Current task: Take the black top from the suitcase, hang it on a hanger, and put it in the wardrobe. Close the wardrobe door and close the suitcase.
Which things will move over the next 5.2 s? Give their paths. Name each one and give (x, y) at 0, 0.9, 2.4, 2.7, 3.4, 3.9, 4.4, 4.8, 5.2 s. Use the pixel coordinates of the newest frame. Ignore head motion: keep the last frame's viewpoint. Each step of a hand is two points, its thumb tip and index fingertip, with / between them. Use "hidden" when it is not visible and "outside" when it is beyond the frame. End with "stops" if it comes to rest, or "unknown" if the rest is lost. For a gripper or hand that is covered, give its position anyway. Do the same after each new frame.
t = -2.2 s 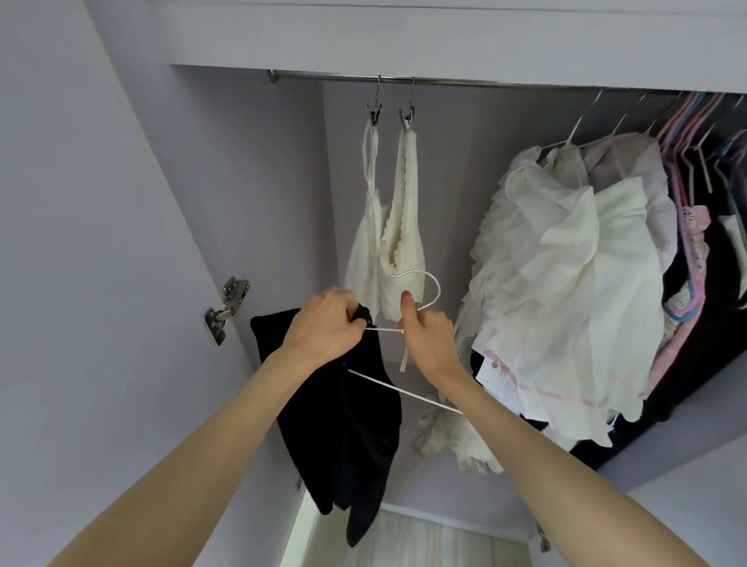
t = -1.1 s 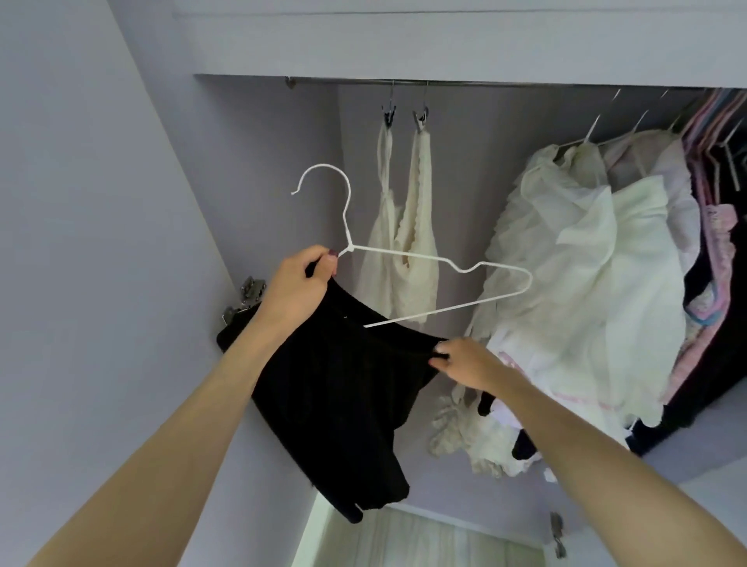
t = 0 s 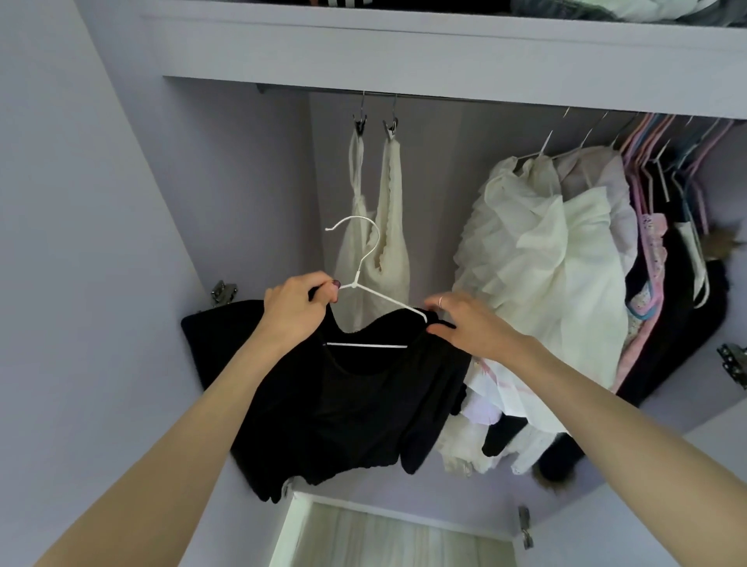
black long-sleeved top: (338, 397) (409, 376) (503, 330) (480, 292) (489, 305) (485, 335) (479, 349) stops
white wire hanger: (356, 302) (444, 257) (538, 171) (542, 156) (537, 156) (530, 158) stops
wardrobe door with long black handle: (82, 292) (82, 292) (82, 292) (82, 292) (82, 292) (82, 292) (82, 292) outside outside
left hand: (330, 279)/(333, 302) (272, 287)/(274, 291) (407, 151)/(436, 71) (401, 157)/(434, 74) (410, 173)/(432, 76) (340, 281)/(350, 238) unknown
right hand: (427, 326)/(423, 304) (532, 273)/(540, 303) (545, 218)/(541, 217) (540, 183)/(544, 187) (542, 217)/(535, 233) (511, 286)/(513, 262) (84, 500)/(124, 423) outside outside

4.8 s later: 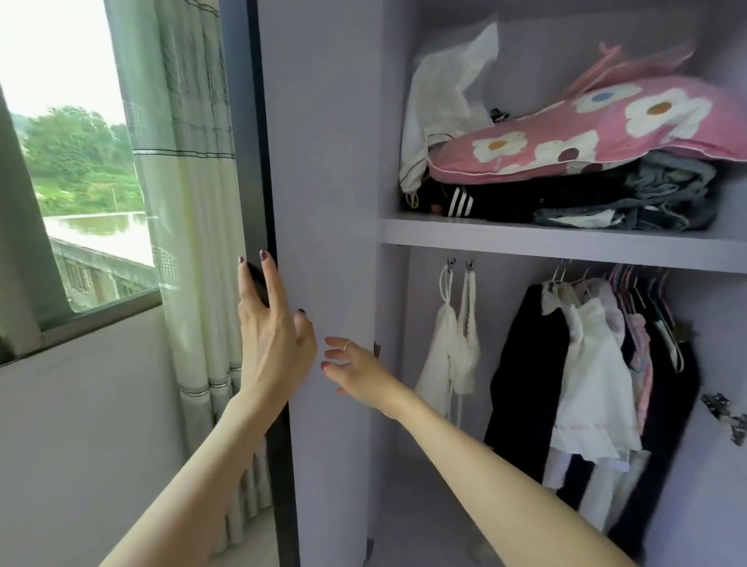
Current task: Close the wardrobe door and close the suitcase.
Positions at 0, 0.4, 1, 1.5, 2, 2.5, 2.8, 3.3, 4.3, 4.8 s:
wardrobe door with long black handle: (315, 269) (378, 293) (431, 263) (421, 260) (427, 260) (444, 282) stops
plain pale wardrobe door: (726, 514) (726, 514) (726, 514) (726, 514) (726, 514) (726, 514) (726, 514) outside (668, 271) (673, 285)
left hand: (295, 310)/(263, 252) (372, 334)/(393, 278) (521, 306)/(536, 267) (511, 295)/(538, 258) (514, 296)/(535, 260) (591, 364)/(604, 338) outside outside (594, 285)/(537, 242) (560, 286)/(522, 255)
right hand: (322, 359)/(324, 335) (388, 366)/(376, 352) (542, 350)/(530, 349) (544, 323)/(532, 313) (547, 327)/(539, 323) outside outside outside (590, 350)/(615, 295) (580, 338)/(597, 289)

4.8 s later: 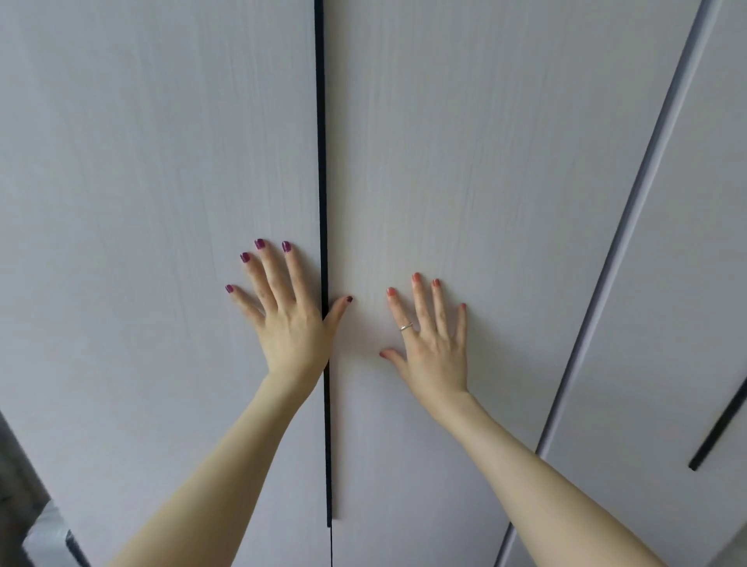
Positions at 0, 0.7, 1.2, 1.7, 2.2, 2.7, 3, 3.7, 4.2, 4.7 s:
plain pale wardrobe door: (479, 257) outside outside outside outside outside outside outside hidden hidden
left hand: (345, 295)/(283, 251) (496, 421)/(503, 389) outside outside outside outside outside outside outside outside
right hand: (385, 360)/(396, 290) (558, 462)/(545, 434) outside outside outside outside outside outside outside outside

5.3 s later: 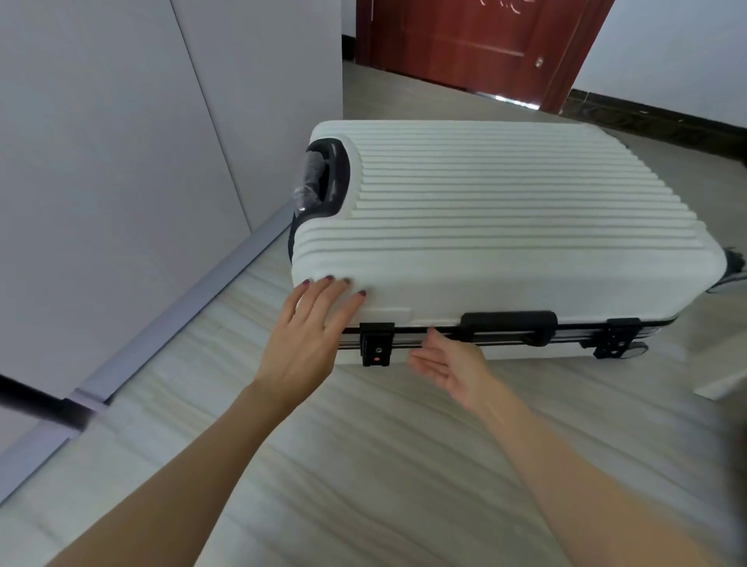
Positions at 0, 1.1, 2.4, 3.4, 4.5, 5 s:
white ribbed hard-shell suitcase: (502, 240) (487, 243) (455, 242) (489, 242) (498, 238) (440, 263)
left hand: (316, 324)/(354, 284) (360, 309)/(356, 258) (310, 341)/(328, 336) (364, 254)/(326, 251) (363, 271)/(374, 239) (421, 267)/(417, 243)
right hand: (423, 330)/(417, 343) (383, 354)/(418, 370) (336, 301)/(332, 246) (397, 353)/(426, 365) (475, 285)/(506, 227) (458, 348)/(448, 310)

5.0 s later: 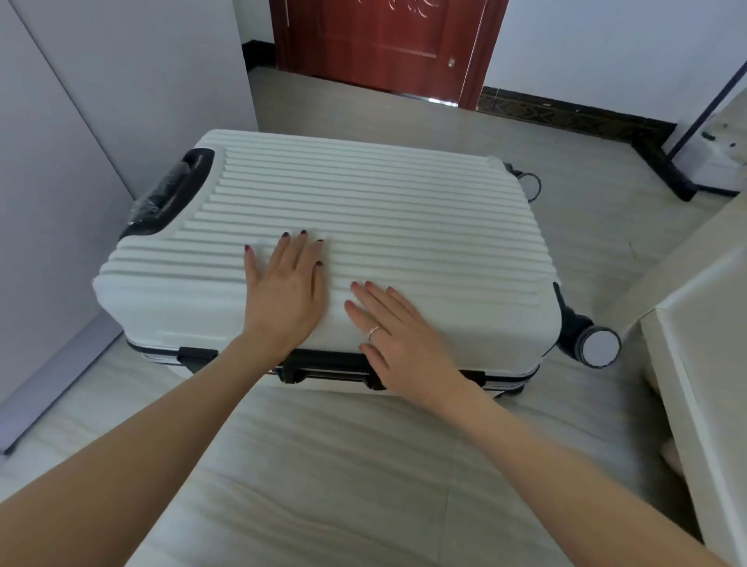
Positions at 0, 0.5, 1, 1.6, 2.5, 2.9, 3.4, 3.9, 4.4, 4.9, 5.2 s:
white ribbed hard-shell suitcase: (338, 257) (337, 260) (337, 260) (328, 263) (309, 292) (331, 297) (354, 298) (225, 236) hidden hidden hidden
left hand: (318, 263)/(318, 241) (412, 293)/(410, 257) (406, 296)/(403, 276) (349, 288)/(354, 259) (95, 284)/(115, 280) (148, 312)/(163, 320) (154, 414)/(146, 424) outside unknown
right hand: (362, 336)/(351, 302) (442, 414)/(477, 431) (453, 408)/(479, 422) (397, 312)/(411, 347) (167, 298)/(216, 298) (167, 281)/(180, 245) (160, 350)/(193, 284) (85, 202)/(148, 120) unknown

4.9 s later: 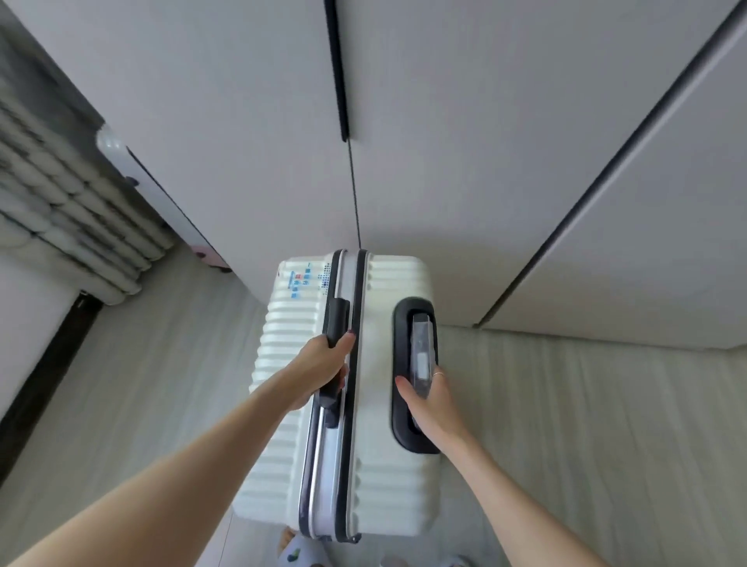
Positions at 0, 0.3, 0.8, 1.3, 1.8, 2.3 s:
white ribbed hard-shell suitcase: (344, 392) (186, 384) (26, 361) outside outside outside
left hand: (352, 332)/(346, 357) (197, 327)/(189, 349) (45, 335)/(46, 305) outside outside outside
right hand: (393, 375)/(415, 372) (247, 367)/(265, 365) (82, 336)/(135, 344) (29, 259)/(87, 269) (23, 194)/(77, 212) (22, 154)/(65, 148)

